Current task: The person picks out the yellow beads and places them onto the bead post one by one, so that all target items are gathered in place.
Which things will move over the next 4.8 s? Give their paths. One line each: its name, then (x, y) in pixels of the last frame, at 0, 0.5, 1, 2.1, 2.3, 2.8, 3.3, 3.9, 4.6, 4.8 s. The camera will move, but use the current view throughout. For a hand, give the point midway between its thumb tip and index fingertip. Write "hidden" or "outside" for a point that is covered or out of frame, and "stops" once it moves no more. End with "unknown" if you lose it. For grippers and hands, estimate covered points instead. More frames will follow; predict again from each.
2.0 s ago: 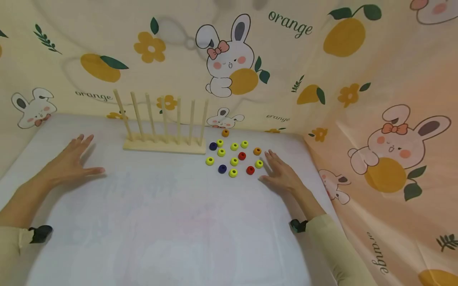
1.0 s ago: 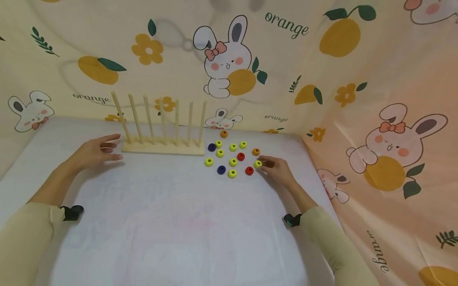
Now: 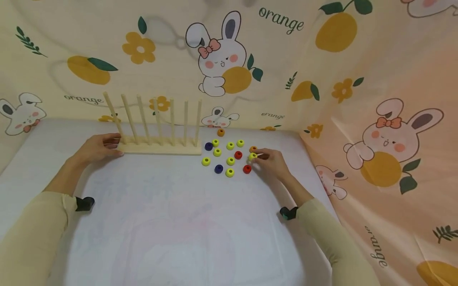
yellow bead: (253, 156) (243, 147) (230, 136) (194, 114) (188, 112) (165, 99) (141, 94) (116, 86) (106, 87) (105, 89)
right hand: (256, 156) (246, 148) (233, 136) (198, 116) (191, 113) (168, 100) (144, 96) (120, 88) (109, 87) (108, 90)

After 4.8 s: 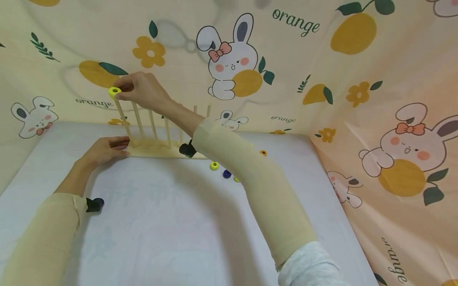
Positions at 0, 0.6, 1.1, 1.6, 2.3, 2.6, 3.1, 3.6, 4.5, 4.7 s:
yellow bead: (115, 92) (114, 96) (134, 145) stops
right hand: (118, 94) (118, 97) (130, 90) (152, 84) (194, 85) (209, 90) (228, 101) (241, 114) (256, 130) (257, 133)

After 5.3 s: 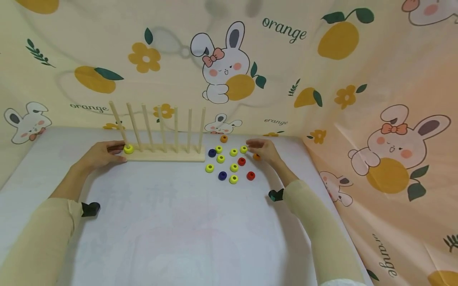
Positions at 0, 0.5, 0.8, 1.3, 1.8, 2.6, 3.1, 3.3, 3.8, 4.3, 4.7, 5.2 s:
yellow bead: (243, 149) (244, 148) (244, 148) (245, 147) (246, 140) (244, 127) (238, 121) (235, 116) (222, 104) (201, 101) (188, 98) (172, 93)
right hand: (251, 146) (248, 148) (248, 148) (249, 146) (249, 140) (247, 127) (241, 122) (238, 117) (225, 106) (205, 101) (191, 99) (175, 95)

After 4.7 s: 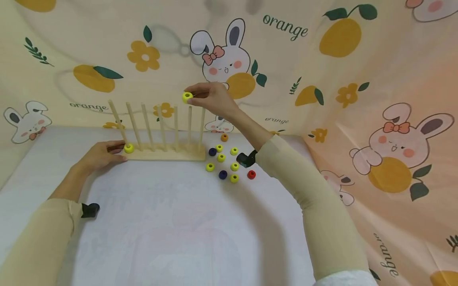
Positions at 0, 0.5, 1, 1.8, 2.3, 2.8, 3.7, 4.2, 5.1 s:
yellow bead: (188, 97) (172, 92) (155, 86) (122, 88) (108, 94) (108, 99) (128, 145) stops
right hand: (191, 97) (175, 93) (158, 87) (125, 90) (113, 94) (114, 98) (137, 92) (166, 96) (205, 101)

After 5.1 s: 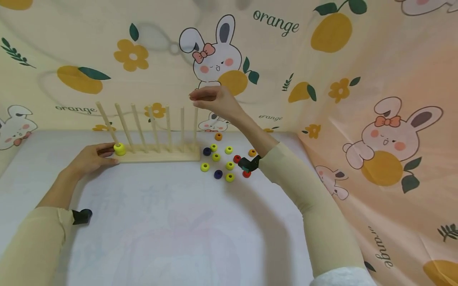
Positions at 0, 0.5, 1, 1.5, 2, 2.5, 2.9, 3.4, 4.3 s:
yellow bead: (229, 149) (229, 149) (229, 149) (229, 149) (229, 149) (229, 149) (229, 150) (228, 148) (227, 136)
right hand: (197, 100) (215, 108) (226, 120) (233, 132) (235, 142) (234, 148) (233, 149) (231, 147) (230, 135)

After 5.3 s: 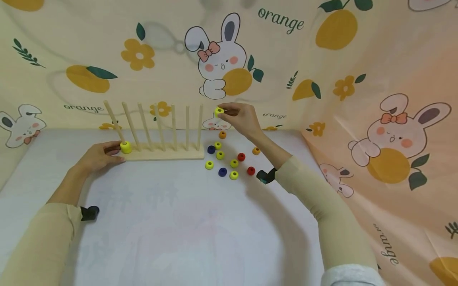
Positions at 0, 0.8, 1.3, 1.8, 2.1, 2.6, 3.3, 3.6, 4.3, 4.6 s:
yellow bead: (219, 112) (199, 98) (183, 94) (167, 91) (156, 90) (142, 91) (116, 94) (109, 95) (103, 104) (123, 142)
right hand: (222, 112) (202, 99) (187, 94) (170, 91) (159, 91) (145, 92) (121, 94) (113, 94) (108, 100) (110, 98)

